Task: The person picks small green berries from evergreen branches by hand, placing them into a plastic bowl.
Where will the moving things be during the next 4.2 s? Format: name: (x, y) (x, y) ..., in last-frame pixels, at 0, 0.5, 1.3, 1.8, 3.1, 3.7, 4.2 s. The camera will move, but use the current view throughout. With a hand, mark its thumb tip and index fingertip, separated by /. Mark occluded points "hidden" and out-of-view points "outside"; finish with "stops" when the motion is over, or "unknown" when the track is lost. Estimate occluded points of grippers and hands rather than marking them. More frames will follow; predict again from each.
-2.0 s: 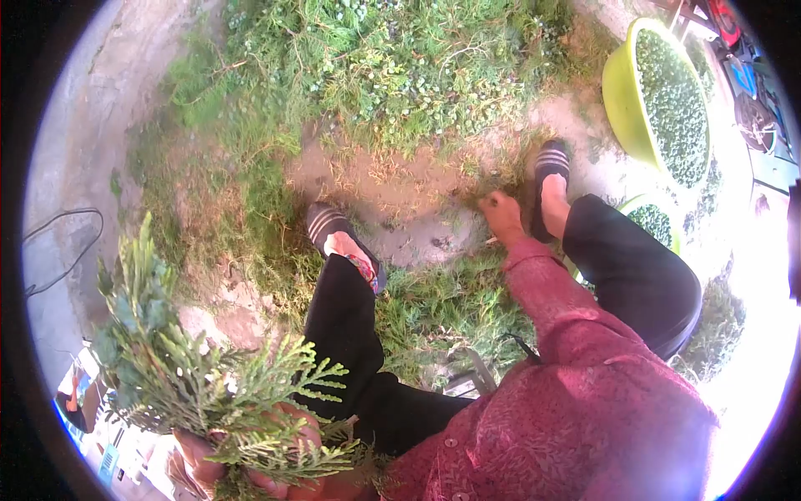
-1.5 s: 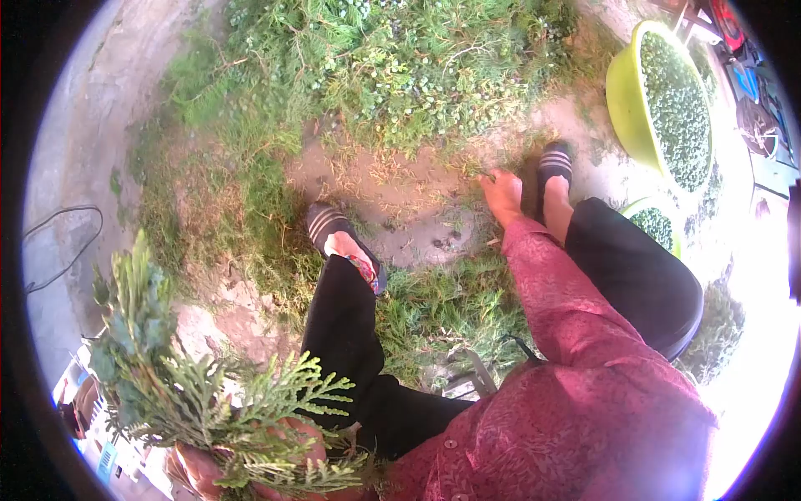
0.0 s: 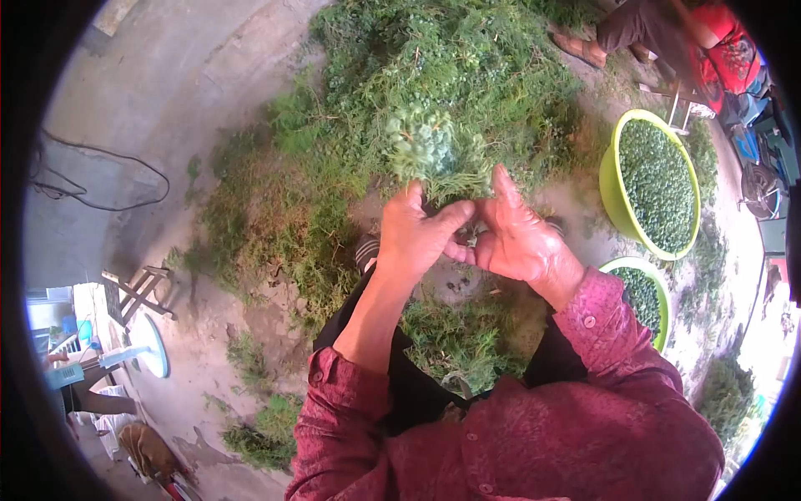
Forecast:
bunch of evergreen sprigs with berries: (432, 153) (425, 144) (406, 148) (417, 147) (453, 185) (436, 187) (439, 190)
left hand: (468, 213)/(448, 187) (459, 182)/(442, 190) (451, 173)/(434, 180) (436, 173)/(415, 164) (452, 186)/(450, 202) (447, 197)/(449, 192) (449, 203)/(453, 211)
right hand: (504, 162)/(441, 196) (488, 185)/(470, 190) (469, 194)/(461, 204) (475, 203)/(473, 201) (504, 185)/(507, 180) (528, 160)/(520, 164) (480, 187)/(495, 186)

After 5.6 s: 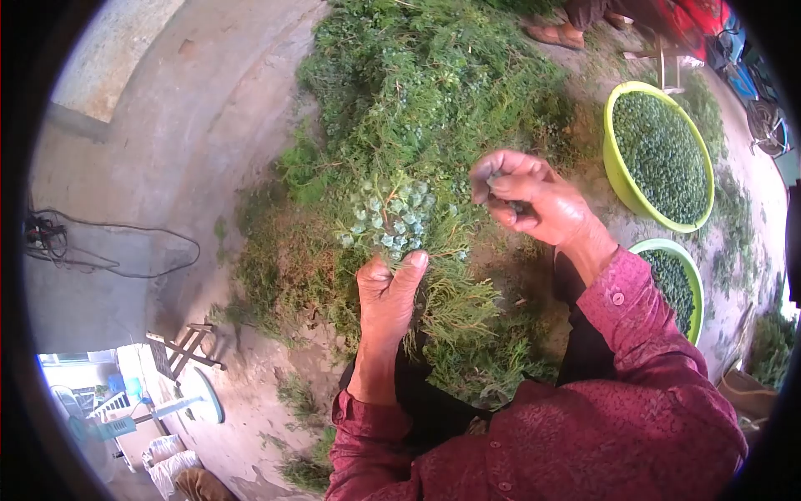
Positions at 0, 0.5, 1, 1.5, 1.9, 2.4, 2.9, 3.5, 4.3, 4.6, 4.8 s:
bunch of evergreen sprigs with berries: (411, 244) (425, 245) (422, 243) (408, 241) (414, 239) (441, 247) (453, 245) (488, 305) (483, 331) (483, 348) (490, 354)
left hand: (420, 259)/(422, 258) (427, 256)/(423, 248) (426, 256)/(429, 244) (407, 249)/(407, 264) (416, 247)/(417, 258) (441, 257)/(428, 277) (436, 267)/(437, 251) (480, 306)/(474, 275) (498, 359)/(497, 348) (496, 376)/(499, 359) (495, 381)/(500, 358)
right hand: (494, 178)/(486, 174) (472, 193)/(480, 190) (461, 227)/(462, 216) (508, 168)/(506, 172) (461, 250)/(467, 241) (490, 253)/(488, 248) (695, 374)/(694, 372) (692, 358)/(693, 349) (491, 359)/(512, 339) (496, 366)/(515, 354) (523, 360)/(538, 357)

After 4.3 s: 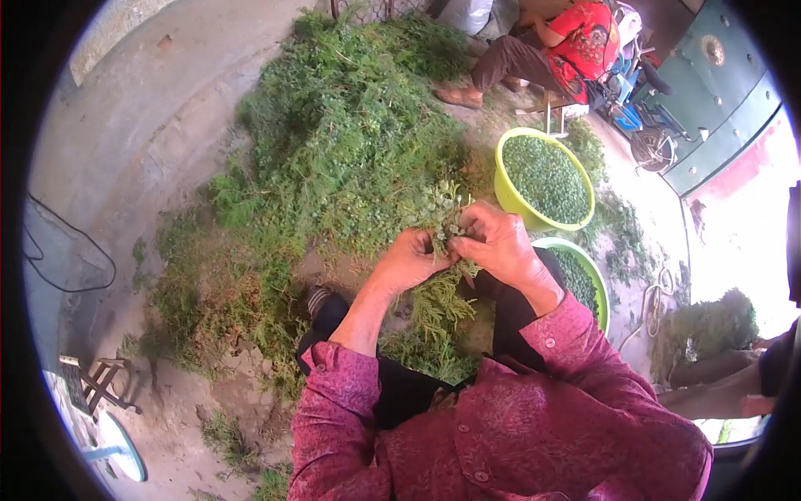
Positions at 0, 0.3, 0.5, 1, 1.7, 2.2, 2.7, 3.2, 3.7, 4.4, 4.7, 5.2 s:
bunch of evergreen sprigs with berries: (443, 238) (447, 247) (452, 250) (461, 266) (455, 268) (459, 277) (452, 290) (461, 280) (448, 292) (449, 301) (456, 299) (458, 305)
left hand: (458, 257)/(454, 253) (461, 266)/(459, 257) (462, 269)/(459, 256) (459, 277)/(433, 248) (461, 282)/(448, 251) (462, 281)/(463, 265) (454, 283)/(451, 273) (459, 264)/(457, 263) (459, 273)/(457, 270) (459, 279)/(461, 278) (459, 285)/(456, 287) (461, 291)/(459, 292)
right hand: (457, 244)/(467, 227) (462, 247)/(471, 239) (478, 241)/(487, 237) (522, 224)/(489, 230) (477, 245)/(468, 226) (480, 228)/(481, 223) (581, 231)/(581, 230) (583, 259)/(581, 261) (463, 266)/(462, 238) (467, 269)/(467, 252) (474, 278)/(472, 260) (475, 284)/(477, 272)

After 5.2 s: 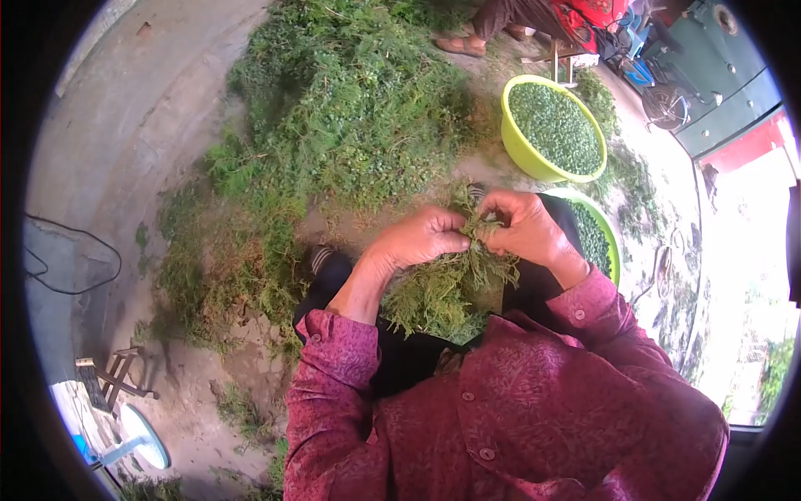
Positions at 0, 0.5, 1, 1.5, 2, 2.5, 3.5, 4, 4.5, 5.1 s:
bunch of evergreen sprigs with berries: (463, 261) (472, 247) (460, 247) (466, 226) (459, 224) (437, 222) (436, 222) (448, 226) (471, 239) (469, 257)
left hand: (466, 245)/(464, 246) (468, 231)/(478, 220) (465, 218)/(474, 210) (457, 204)/(460, 198) (459, 198)/(459, 195) (437, 178)/(443, 183) (434, 181)/(434, 189) (456, 197)/(445, 200) (474, 218)/(462, 219) (475, 246)/(469, 244)
right hand: (482, 237)/(483, 223) (613, 234)/(614, 224) (480, 221)/(491, 213) (559, 204)/(543, 206) (469, 232)/(464, 216) (504, 233)/(494, 224) (516, 222)/(510, 217) (482, 232)/(477, 234) (608, 254)/(613, 240) (483, 231)/(472, 208)

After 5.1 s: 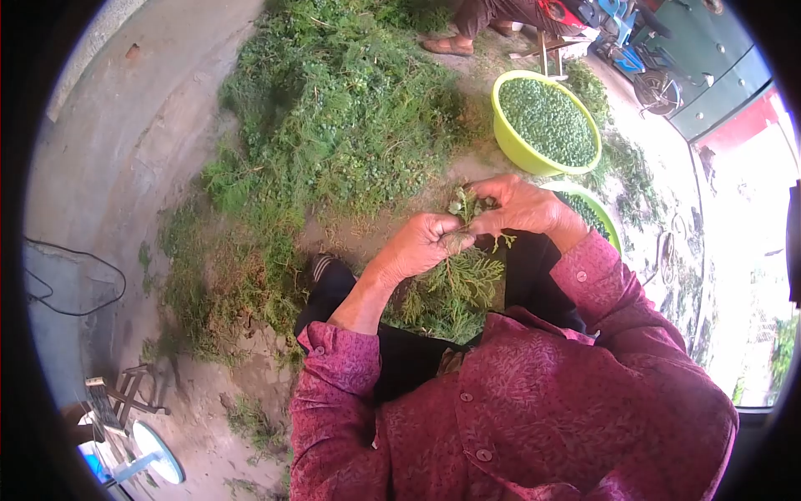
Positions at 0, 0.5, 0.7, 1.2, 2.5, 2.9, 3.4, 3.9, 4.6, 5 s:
bunch of evergreen sprigs with berries: (463, 257) (464, 282) (460, 287) (467, 282) (459, 284) (459, 282) (425, 234) (319, 202) hidden hidden
left hand: (468, 246)/(462, 245) (476, 268)/(472, 266) (466, 268)/(470, 267) (475, 261)/(472, 260) (469, 269)/(469, 268) (468, 265)/(467, 261) (425, 198)/(423, 200) (295, 165)/(277, 174) (334, 333)/(328, 334) (397, 333)/(390, 321)
right hand: (474, 231)/(463, 208) (529, 205)/(526, 204) (598, 217)/(594, 216) (494, 238)/(488, 216) (525, 216)/(522, 226) (494, 219)/(492, 218) (625, 192)/(624, 186) (472, 172)/(471, 167) (440, 285)/(432, 283) (433, 287)/(429, 282)

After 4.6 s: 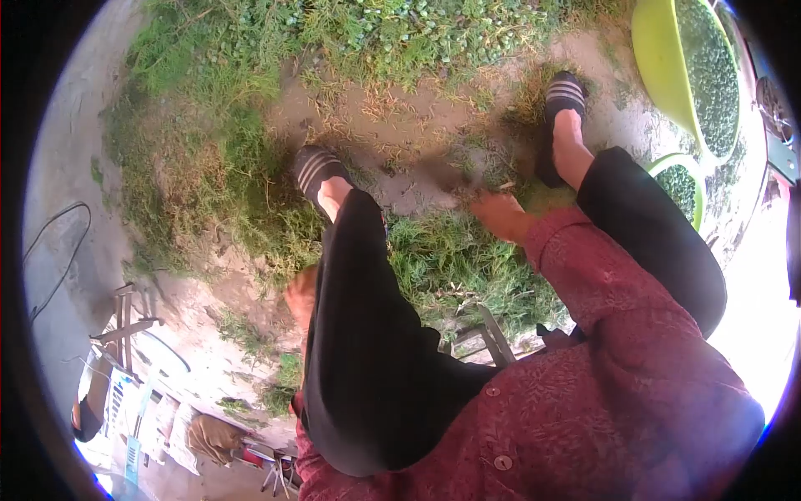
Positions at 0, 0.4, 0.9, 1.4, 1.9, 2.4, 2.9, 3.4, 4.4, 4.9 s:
leafy green evergreen sprig: hidden hidden hidden (216, 100) (216, 100) (216, 100) (216, 100) (181, 116) (248, 180) (269, 235)
left hand: (327, 287)/(319, 281) (416, 299)/(409, 276) (429, 293)/(432, 269) (371, 339)/(370, 329) (275, 179)/(256, 147) (279, 317)/(270, 312) (228, 125)/(206, 112) (209, 141)/(220, 133) (258, 234)/(255, 210) (187, 174)/(180, 169)
right hand: (490, 221)/(480, 211) (481, 226)/(477, 213) (461, 188)/(475, 183) (469, 180)/(474, 175) (714, 144)/(714, 144) (542, 99)/(532, 81) (535, 107)/(533, 102) (532, 99)/(532, 94) (406, 58)/(407, 56) (439, 98)/(438, 94)

